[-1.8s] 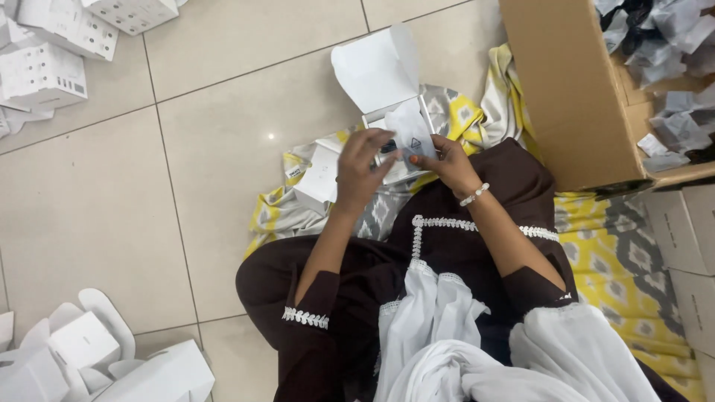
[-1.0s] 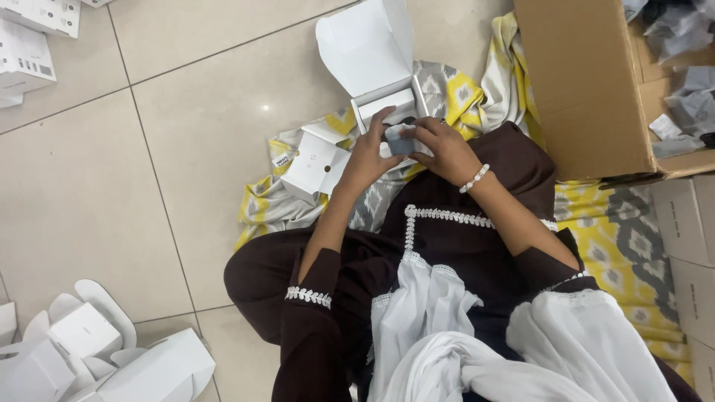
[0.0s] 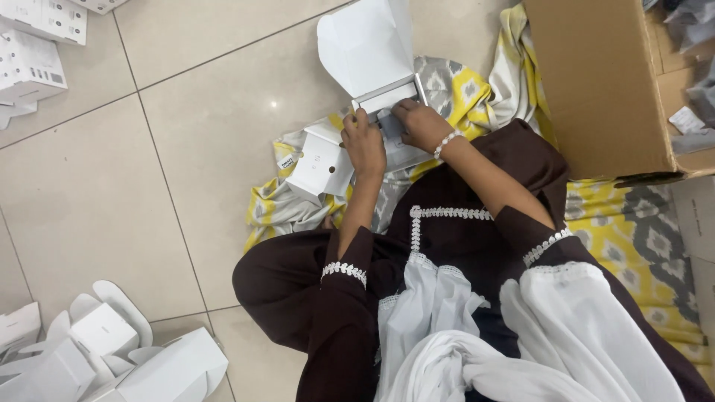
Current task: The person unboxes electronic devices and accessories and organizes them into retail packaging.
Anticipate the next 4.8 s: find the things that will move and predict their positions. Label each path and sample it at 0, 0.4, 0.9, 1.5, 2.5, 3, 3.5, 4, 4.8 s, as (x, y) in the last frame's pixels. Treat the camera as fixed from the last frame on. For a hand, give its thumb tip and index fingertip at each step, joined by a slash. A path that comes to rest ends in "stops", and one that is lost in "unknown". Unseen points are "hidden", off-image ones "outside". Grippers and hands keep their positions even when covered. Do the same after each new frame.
white Jio retail box: (393, 121) (394, 118) (394, 119) (406, 117) (406, 117) (406, 117) (412, 119) (410, 109) (407, 120)
white cardboard insert: (321, 164) (321, 164) (321, 164) (313, 168) (395, 137) (400, 124) (395, 116) (395, 109) (396, 118)
left hand: (375, 132)/(373, 134) (375, 134)/(374, 134) (374, 134)/(373, 134) (350, 151)/(320, 132) (362, 176)/(339, 111) (373, 154)/(354, 99) (384, 154)/(353, 95) (385, 137)/(351, 99) (340, 95)/(339, 93)
right hand: (404, 137)/(393, 112) (407, 137)/(394, 109) (400, 124)/(398, 115) (402, 122)/(394, 109) (437, 142)/(414, 84) (438, 133)/(418, 84) (429, 117)/(413, 75) (416, 124)/(405, 58) (416, 57)/(419, 47)

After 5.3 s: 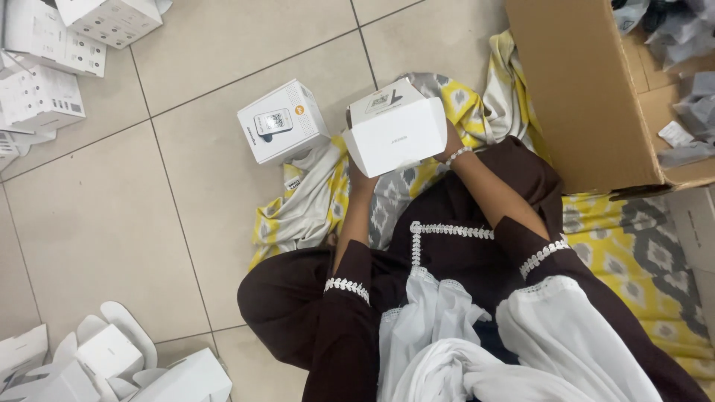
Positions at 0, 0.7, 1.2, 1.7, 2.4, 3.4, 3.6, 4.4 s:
white Jio retail box: (395, 132) (387, 150) (362, 167) (358, 168) (366, 151) outside outside outside
left hand: (378, 145)/(365, 129) (388, 191)/(369, 146) (371, 181)/(354, 150) (349, 148)/(338, 125) (376, 161)/(329, 127) (537, 230)/(493, 147) (678, 322)/outside outside
right hand: (415, 132)/(413, 116) (428, 182)/(409, 127) (424, 170)/(409, 135) (413, 119)/(401, 99) (407, 151)/(418, 98) (605, 244)/(637, 198) outside outside

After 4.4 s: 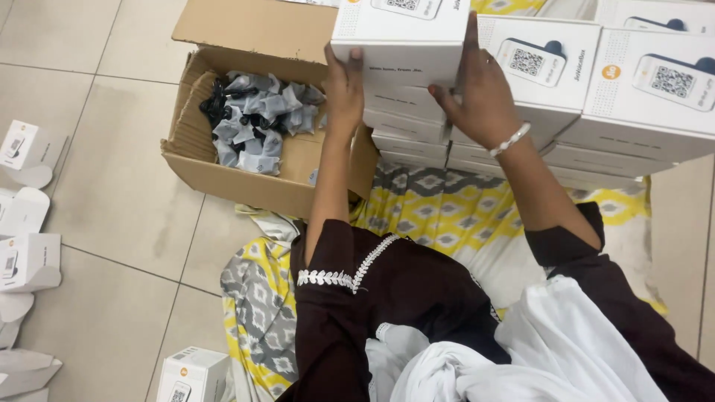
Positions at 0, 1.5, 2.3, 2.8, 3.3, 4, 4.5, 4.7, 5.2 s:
white Jio retail box: (193, 377) (209, 337) (248, 273) (237, 276) (260, 279) (245, 284) (256, 284) (240, 288) (261, 289)
white cardboard insert: hidden hidden hidden hidden hidden (220, 301) (220, 301) (221, 299) (197, 330)
left hand: (354, 52)/(338, 35) (210, 370)/(213, 373) (242, 311)/(247, 309) (248, 307)/(249, 298) (264, 303)/(263, 307) (270, 300)/(269, 303) (274, 308)/(262, 314) (259, 289)/(223, 289) (233, 324)/(175, 335)
right hand: (429, 87)/(478, 19) (226, 333)/(217, 316) (281, 248)/(287, 240) (264, 268)/(263, 236) (286, 264)/(301, 245) (206, 252)/(216, 218) (256, 270)/(256, 253) (278, 284)/(269, 257) (284, 273)/(272, 257)

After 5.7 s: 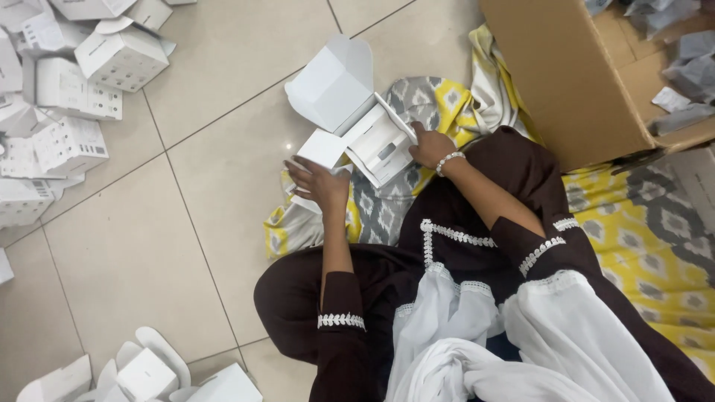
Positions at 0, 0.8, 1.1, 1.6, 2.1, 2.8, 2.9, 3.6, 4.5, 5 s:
white cardboard insert: (317, 162) (311, 176) (311, 176) (311, 176) (311, 176) (311, 176) (311, 176) (307, 193) stops
coiled black USB cable: hidden hidden outside (629, 11) (428, 134) (371, 141) (369, 136) (372, 136) (366, 146) (366, 146)
plastic-wrapped power adapter: hidden hidden hidden hidden hidden hidden hidden hidden (578, 17) outside
left hand: (348, 172)/(291, 158) (590, 59)/(596, 49) (590, 64)/(597, 51) (605, 39)/outside (415, 158)/(410, 134) (358, 152)/(360, 152) (364, 154)/(363, 153) (359, 155)/(334, 141) (613, 59)/(615, 53) (616, 73)/(635, 50)
right hand: (412, 148)/(415, 124) (616, 29)/(608, 12) (589, 31)/(594, 10) (662, 1)/outside (447, 131)/(451, 117) (379, 144)/(381, 142) (382, 153)/(382, 144) (392, 145)/(386, 136) (597, 45)/(587, 20) (603, 15)/outside

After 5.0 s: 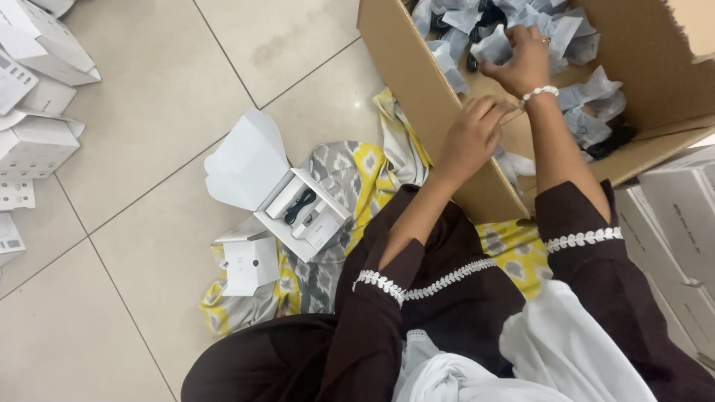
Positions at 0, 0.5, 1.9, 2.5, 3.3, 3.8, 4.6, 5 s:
white Jio retail box: (302, 213) (302, 213) (302, 213) (302, 213) (302, 213) (302, 213) (277, 219) (271, 224)
plastic-wrapped power adapter: (493, 47) (370, 173) (310, 255) (294, 269) (301, 254) (308, 215) (285, 215) (285, 217)
left hand: (499, 124)/(508, 104) (346, 163)/(347, 149) (334, 271)/(332, 268) (324, 272)/(314, 259) (313, 266)/(298, 251) (296, 245)/(280, 237) (288, 234)/(283, 226) (285, 231)/(287, 229)
right hand: (485, 66)/(507, 40) (377, 193)/(369, 140) (315, 277)/(301, 218) (314, 273)/(322, 266) (316, 247)/(300, 231) (314, 235)/(308, 206) (302, 217)/(283, 206) (297, 217)/(285, 209)

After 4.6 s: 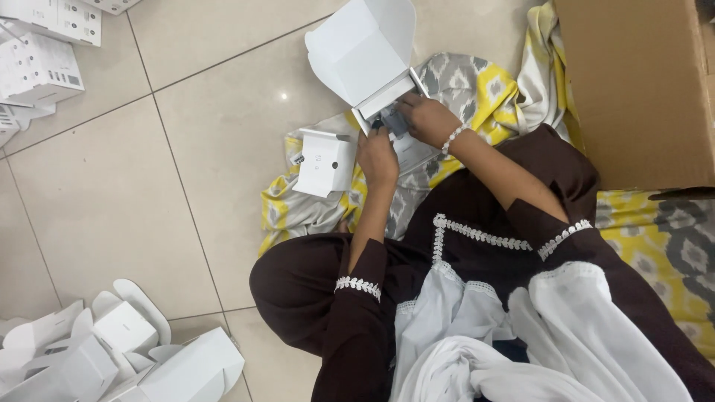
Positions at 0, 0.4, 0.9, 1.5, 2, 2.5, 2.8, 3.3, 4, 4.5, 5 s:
white Jio retail box: (397, 118) (396, 121) (403, 121) (406, 124) (410, 155) (410, 155) (410, 155) (410, 155) (417, 155) (406, 136) (393, 121)
white cardboard insert: (325, 163) (325, 163) (325, 163) (325, 163) (329, 164) (357, 187) (395, 153) (401, 140) (402, 134) (395, 125) (385, 109)
left hand: (389, 142)/(387, 131) (385, 138)/(386, 137) (385, 136)/(386, 131) (384, 135)/(385, 130) (342, 188)/(301, 161) (348, 224)/(323, 158) (366, 189)/(347, 136) (374, 169)/(356, 121) (380, 165)/(365, 120) (393, 157)/(358, 104) (382, 138)/(335, 96)
right hand: (413, 126)/(396, 108) (405, 126)/(396, 112) (405, 122)/(396, 107) (407, 123)/(398, 112) (405, 120)/(401, 96) (399, 184)/(350, 133) (441, 160)/(412, 100) (438, 145)/(423, 96) (442, 136)/(410, 89) (429, 136)/(405, 86) (411, 124)/(414, 82)

